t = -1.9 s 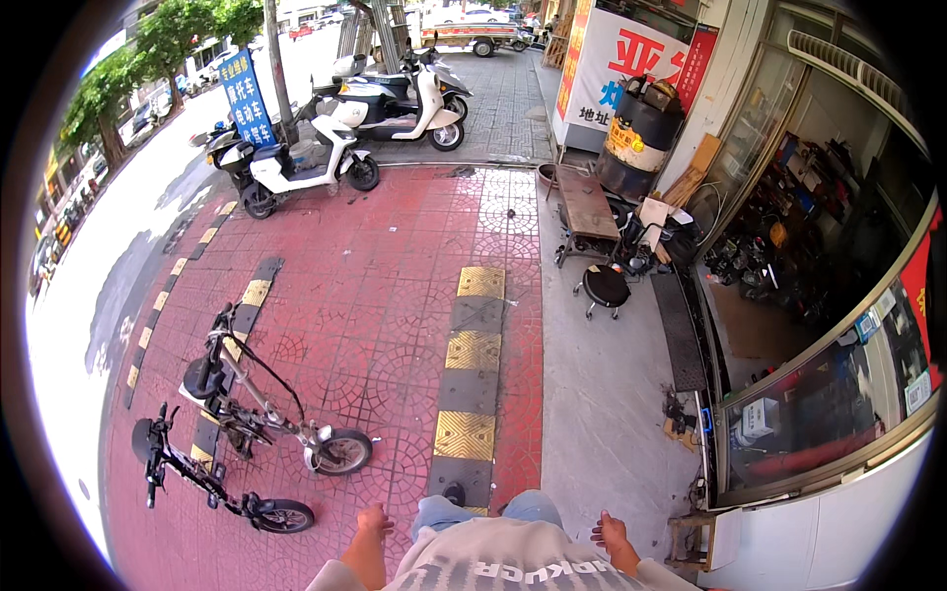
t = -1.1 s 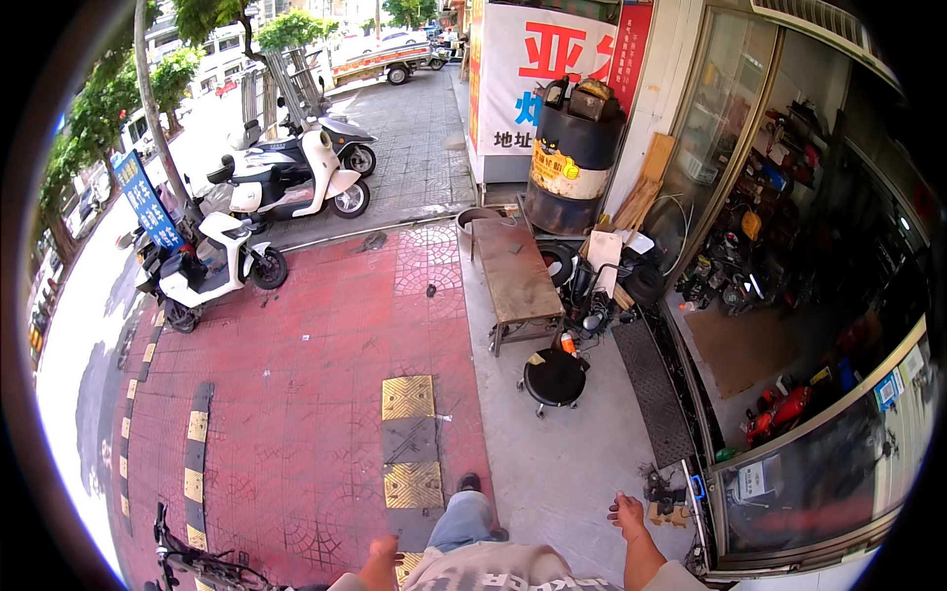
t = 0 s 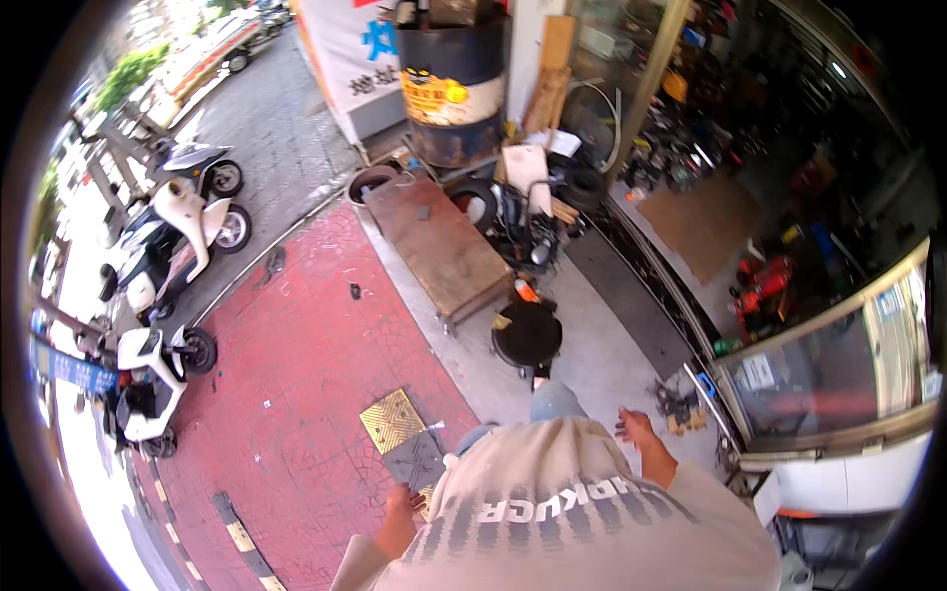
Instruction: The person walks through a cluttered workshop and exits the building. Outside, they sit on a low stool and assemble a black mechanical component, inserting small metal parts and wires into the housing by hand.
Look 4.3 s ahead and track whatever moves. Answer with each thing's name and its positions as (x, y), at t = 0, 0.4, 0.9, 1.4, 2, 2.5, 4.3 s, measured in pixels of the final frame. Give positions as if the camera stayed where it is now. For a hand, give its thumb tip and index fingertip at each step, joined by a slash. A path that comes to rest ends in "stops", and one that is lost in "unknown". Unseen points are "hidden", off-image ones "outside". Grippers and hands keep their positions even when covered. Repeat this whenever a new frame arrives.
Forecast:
left hand: (402, 484)/(404, 487) (393, 440)/(394, 441) (446, 363)/(437, 369) (591, 384)/(576, 387) (617, 328)/(603, 332) (679, 361)/(669, 364) (657, 409)/(652, 411)
right hand: (620, 408)/(617, 418) (632, 443)/(624, 455) (638, 506)/(625, 518) (732, 496)/(720, 502) (720, 524)/(707, 530) (724, 493)/(714, 502) (681, 420)/(681, 414)

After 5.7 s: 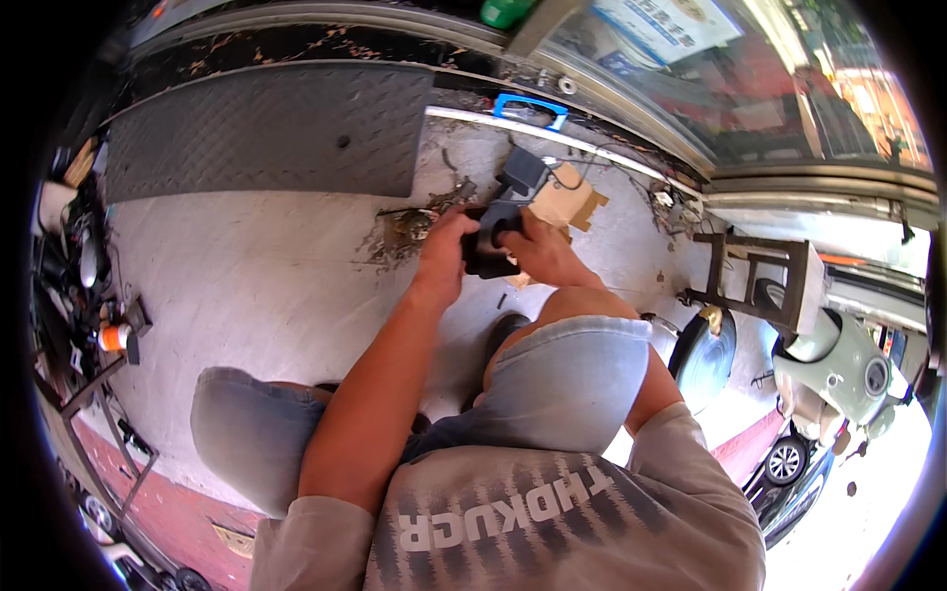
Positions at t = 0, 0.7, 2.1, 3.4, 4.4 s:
black plastic housing shell: (491, 241) (431, 227) (415, 238) (459, 234) (368, 174)
black plastic cover: (522, 168) (522, 166) (557, 144) (462, 224) (370, 176)
left hand: (466, 225)/(477, 209) (435, 206)/(433, 197) (406, 221)/(403, 207) (448, 214)/(460, 208) (360, 159)/(380, 147)
right hand: (508, 234)/(514, 227) (512, 195)/(524, 172) (540, 155)/(550, 143) (472, 211)/(460, 205) (455, 248)/(454, 235)

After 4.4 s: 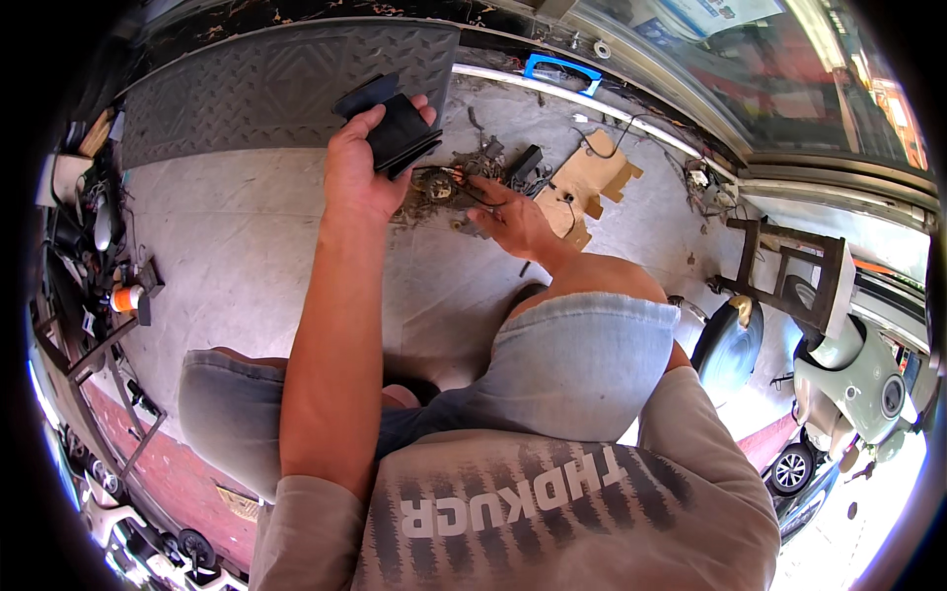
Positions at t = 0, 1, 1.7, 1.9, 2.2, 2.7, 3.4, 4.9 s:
black plastic housing shell: (391, 129) (142, 257) (166, 211) (190, 195) (210, 194) (186, 228) (242, 189) (212, 195)
black plastic cover: (391, 129) (142, 257) (168, 211) (193, 195) (213, 193) (187, 228) (243, 189) hidden
bundled black cable: (522, 165) (522, 165) (522, 165) (522, 165) (522, 165) (526, 173) (528, 150) (207, 158)
left hand: (378, 107)/(401, 97) (115, 247)/(137, 209) (142, 192)/(170, 164) (175, 169)/(203, 151) (199, 163)/(227, 151) (170, 193)/(203, 177) (226, 150)/(265, 141) (194, 169)/(234, 132)
right hand: (478, 209)/(478, 196) (489, 166)/(482, 150) (496, 185)/(501, 174) (520, 190)/(516, 179) (555, 211)/(544, 215) (531, 206)/(540, 196) (543, 161)/(548, 157) (525, 245)/(539, 209)

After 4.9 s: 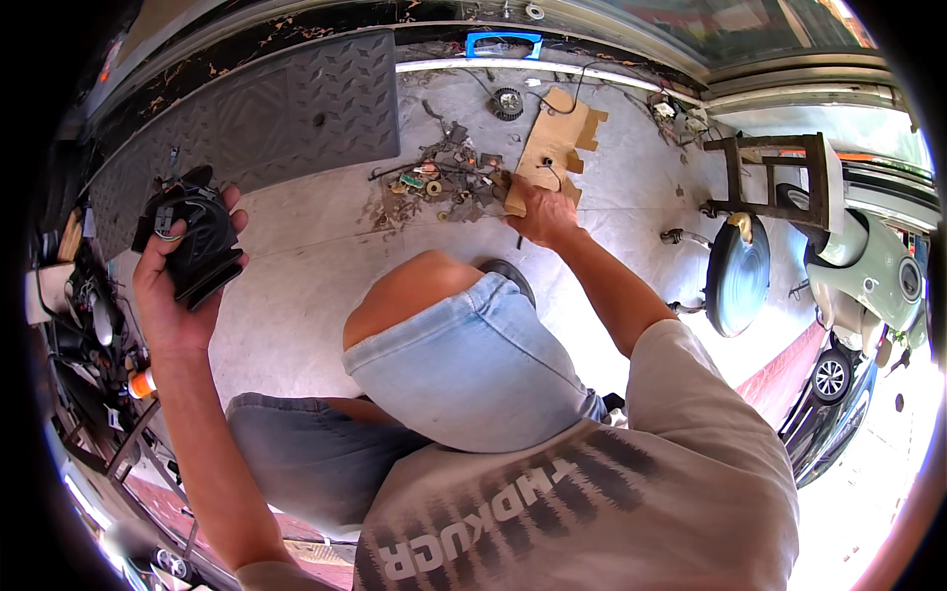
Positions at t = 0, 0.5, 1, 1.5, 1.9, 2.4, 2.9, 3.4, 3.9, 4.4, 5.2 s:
black plastic housing shell: (197, 248) (194, 246) (186, 275) (192, 274) (195, 264) (199, 260) (194, 266) (198, 246) (235, 510) (248, 539) (182, 433)
bundled black cable: (184, 216) (181, 213) (172, 242) (175, 239) (183, 234) (186, 233) (179, 240) (197, 436) (226, 511) (241, 545) (182, 440)
torn flat cardboard piece: (555, 152) (579, 146) (577, 151) (577, 151) (577, 151) (577, 151) (577, 151) hidden hidden hidden hidden
short thin black wire: (400, 168) (400, 168) (400, 168) (419, 159) (542, 161) (571, 195) (571, 195) hidden hidden hidden hidden
left hand: (173, 228)/(202, 184) (172, 230)/(201, 183) (163, 257)/(187, 208) (170, 251)/(193, 204) (174, 246)/(200, 198) (183, 240)/(206, 197) (177, 248)/(198, 207) (203, 271)/(212, 247) (232, 511)/(220, 498) (244, 548)/(235, 533) (187, 449)/(181, 439)
right hand: (514, 217)/(518, 180) (527, 198)/(536, 178) (464, 195)/(466, 170) (464, 178)/(471, 169) (546, 189)/(551, 197) (585, 215)/(589, 214) (522, 239)/(533, 232) (523, 191)/(533, 190) (233, 95)/(250, 79) (192, 215)/(193, 203) (156, 358)/(152, 353)

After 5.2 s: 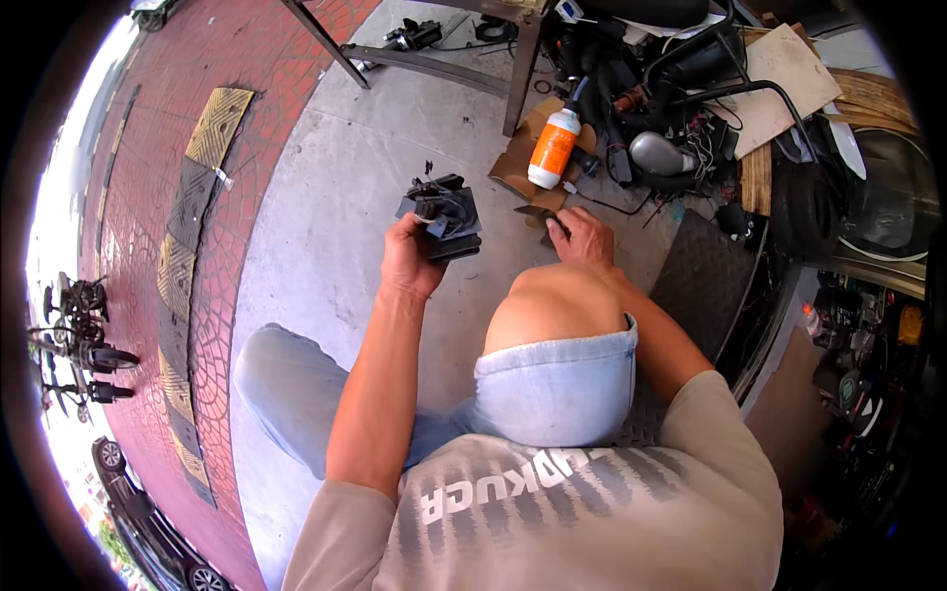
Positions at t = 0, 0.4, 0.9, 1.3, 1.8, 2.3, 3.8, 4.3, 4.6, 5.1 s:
black plastic housing shell: (445, 225) (490, 230) (500, 206) (539, 194) (565, 206) (548, 199) (550, 201) (564, 214) (559, 224) (523, 226)
black plastic cover: (542, 223) (544, 219) (568, 189) (610, 172) (634, 185) (615, 185) (603, 190) (589, 204) (581, 215) (538, 219)
bundled black cable: (438, 208) (479, 219) (489, 202) (528, 195) (555, 206) (538, 201) (532, 201) (549, 216) (548, 222) (516, 222)
left hand: (422, 211)/(440, 199) (465, 213)/(485, 204) (476, 194)/(497, 180) (527, 178)/(540, 168) (555, 186)/(569, 184) (536, 183)/(558, 179) (531, 181)/(545, 185) (547, 194)/(561, 193) (549, 207)/(565, 206) (517, 213)/(527, 210)
right hand: (548, 226)/(558, 218) (551, 207)/(563, 224) (566, 182)/(583, 199) (611, 165)/(629, 183) (634, 179)/(651, 201) (622, 178)/(641, 200) (603, 187)/(616, 206) (599, 197)/(584, 193) (593, 214)/(581, 224) (612, 187)/(612, 196)

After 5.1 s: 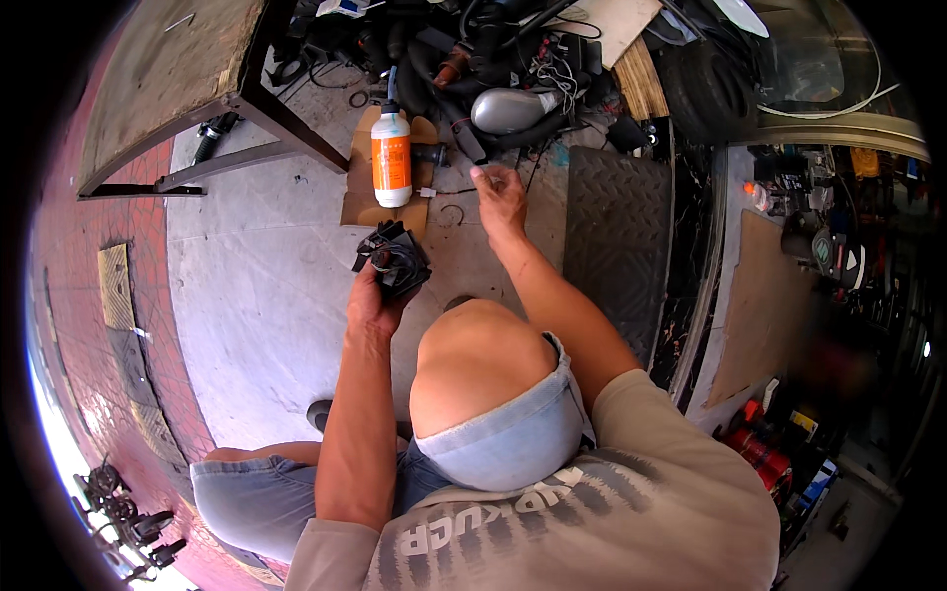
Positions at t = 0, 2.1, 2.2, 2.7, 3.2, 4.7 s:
black plastic housing shell: (395, 260) (387, 246) (380, 257) (387, 254) (406, 241) (431, 255)
black plastic cover: (400, 254) (395, 240) (388, 252) (393, 249) (413, 235) (440, 249)
black plastic cover: (626, 134) (626, 134) (626, 134) (613, 131) (489, 225) (460, 224)
bundled black cable: (386, 260) (368, 258) (361, 271) (366, 274) (384, 261) (410, 260)
left hand: (381, 253)/(393, 240) (354, 241)/(378, 229) (345, 250)/(371, 233) (348, 257)/(373, 228) (365, 239)/(398, 216) (406, 227)/(438, 217)
right hand: (471, 171)/(477, 177) (593, 157)/(604, 153) (630, 146)/(649, 144) (626, 145)/(636, 150) (519, 207)/(521, 196) (461, 216)/(465, 201)

